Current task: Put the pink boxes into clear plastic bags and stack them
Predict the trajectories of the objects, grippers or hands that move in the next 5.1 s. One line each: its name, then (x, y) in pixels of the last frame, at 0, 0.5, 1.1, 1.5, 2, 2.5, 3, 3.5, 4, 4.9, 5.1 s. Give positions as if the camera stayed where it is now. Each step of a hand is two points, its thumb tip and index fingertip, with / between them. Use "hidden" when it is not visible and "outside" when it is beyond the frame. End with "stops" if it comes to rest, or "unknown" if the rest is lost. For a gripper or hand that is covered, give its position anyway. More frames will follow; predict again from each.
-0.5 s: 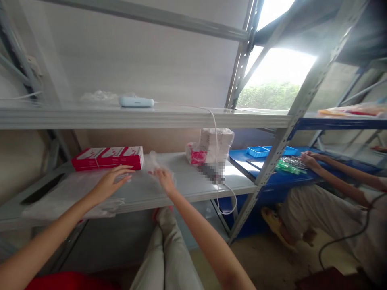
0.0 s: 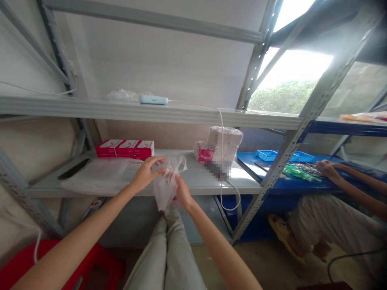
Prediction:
clear plastic bag: (167, 182) (165, 188) (165, 194) (153, 183) (159, 175) (164, 167) (164, 169) (166, 173) (167, 179) (166, 188) (166, 189)
left hand: (165, 169)/(165, 160) (170, 177)/(168, 173) (168, 176)/(166, 177) (138, 162)/(133, 164) (143, 160)/(139, 160) (144, 158)/(141, 161) (163, 173)/(161, 176) (146, 176)/(141, 178) (148, 185)/(143, 185) (149, 193)/(147, 185) (152, 195)/(147, 180)
right hand: (177, 174)/(164, 173) (175, 181)/(166, 179) (180, 176)/(178, 169) (194, 176)/(191, 176) (199, 165)/(197, 162) (166, 177)/(168, 170) (168, 177)/(165, 170) (190, 174)/(189, 174) (194, 190)/(192, 184) (201, 201)/(196, 194) (191, 190)/(187, 182)

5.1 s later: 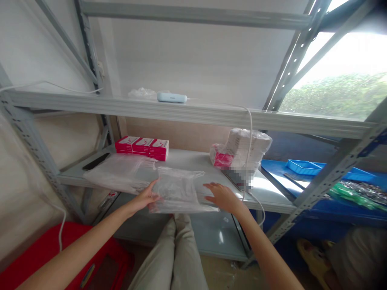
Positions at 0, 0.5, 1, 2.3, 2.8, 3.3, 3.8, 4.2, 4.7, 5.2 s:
clear plastic bag: (178, 192) (169, 197) (144, 170) hidden hidden hidden hidden hidden hidden hidden
pink and white box: hidden hidden hidden (212, 148) (219, 150) (204, 146) (186, 170) (191, 172) (188, 170) (187, 170)
clear plastic bag: hidden hidden hidden (211, 145) (217, 148) (205, 143) (193, 167) (189, 167) (185, 166) (186, 174)
left hand: (163, 197)/(159, 180) (145, 196)/(144, 177) (110, 179)/(112, 173) unknown
right hand: (205, 197)/(201, 187) (176, 172)/(179, 176) (150, 145)/(151, 148) (176, 141)/(175, 140) (222, 142)/(223, 140) (206, 142)/(206, 141) (211, 166)/(207, 165) (195, 169)/(190, 162) (190, 178)/(188, 176) (205, 176)/(203, 180)

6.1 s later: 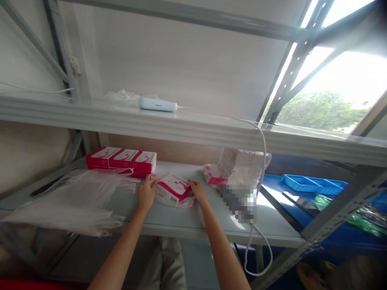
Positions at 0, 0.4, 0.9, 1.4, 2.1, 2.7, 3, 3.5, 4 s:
pink and white box: (173, 188) (172, 187) (173, 190) (174, 193) (176, 193) (181, 197) stops
clear plastic bag: (174, 196) (173, 195) (174, 199) (175, 203) (177, 205) (181, 210) (181, 211) stops
left hand: (156, 180)/(155, 176) (153, 180)/(155, 181) (157, 182)/(160, 184) (161, 185)/(163, 185) (161, 196)/(164, 188) (163, 203)/(167, 192) (165, 206)/(167, 197) stops
right hand: (189, 181)/(187, 187) (176, 175)/(174, 176) (179, 177)/(177, 181) (178, 180)/(176, 184) (191, 180)/(187, 179) (198, 201)/(196, 183) (197, 199)/(194, 189) (199, 200)/(194, 185) (198, 203)/(194, 187)

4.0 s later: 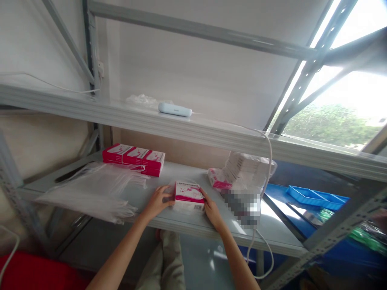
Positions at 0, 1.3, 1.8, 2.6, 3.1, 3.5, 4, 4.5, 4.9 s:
pink and white box: (189, 197) (189, 196) (185, 182) (178, 163) (173, 169) (172, 169) stops
clear plastic bag: (189, 210) (185, 202) (185, 202) (185, 202) (185, 202) (185, 202) (186, 201) (183, 196) (185, 225)
left hand: (174, 202)/(175, 195) (174, 203)/(175, 187) (185, 206)/(177, 182) (172, 164)/(173, 158) (165, 170)/(166, 168) (162, 173)/(164, 169) (167, 171)/(170, 169) (159, 190)/(161, 183) (177, 218)/(175, 194)
right hand: (204, 203)/(200, 188) (188, 206)/(184, 183) unknown

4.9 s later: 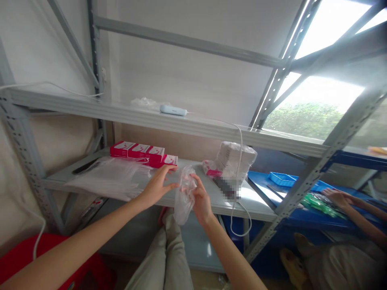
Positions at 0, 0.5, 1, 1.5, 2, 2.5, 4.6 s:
clear plastic bag: (184, 195) (176, 203) (173, 193) (192, 212) (200, 213) (198, 214) (184, 183)
left hand: (179, 185)/(177, 171) (175, 179)/(172, 178) (152, 165)/(147, 167) (170, 182)/(165, 177) (178, 215)/(172, 201) (174, 206)/(171, 205) (173, 185)/(171, 188)
right hand: (194, 190)/(190, 174) (189, 185)/(189, 184) (212, 182)/(206, 184) (215, 182)/(209, 184) (216, 181)/(212, 180) (223, 184)/(223, 177) (198, 190)/(196, 190)

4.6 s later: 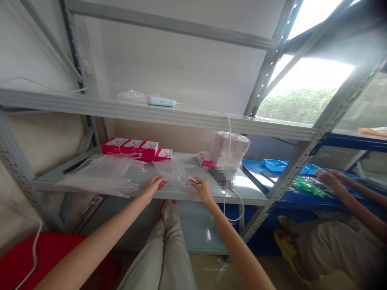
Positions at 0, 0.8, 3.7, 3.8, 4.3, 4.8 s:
clear plastic bag: (177, 176) (175, 185) hidden hidden hidden hidden
pink box in clear bag: (206, 160) (206, 160) (206, 160) (206, 160) (202, 160) (197, 160)
left hand: (165, 178)/(163, 181) (154, 199)/(150, 194) (172, 175)/(174, 176) (177, 167)/(180, 167) (177, 168)/(181, 169) (176, 166)/(179, 166)
right hand: (191, 181)/(189, 182) (204, 199)/(204, 199) (178, 153)/(177, 149) (198, 153)/(198, 150) unknown

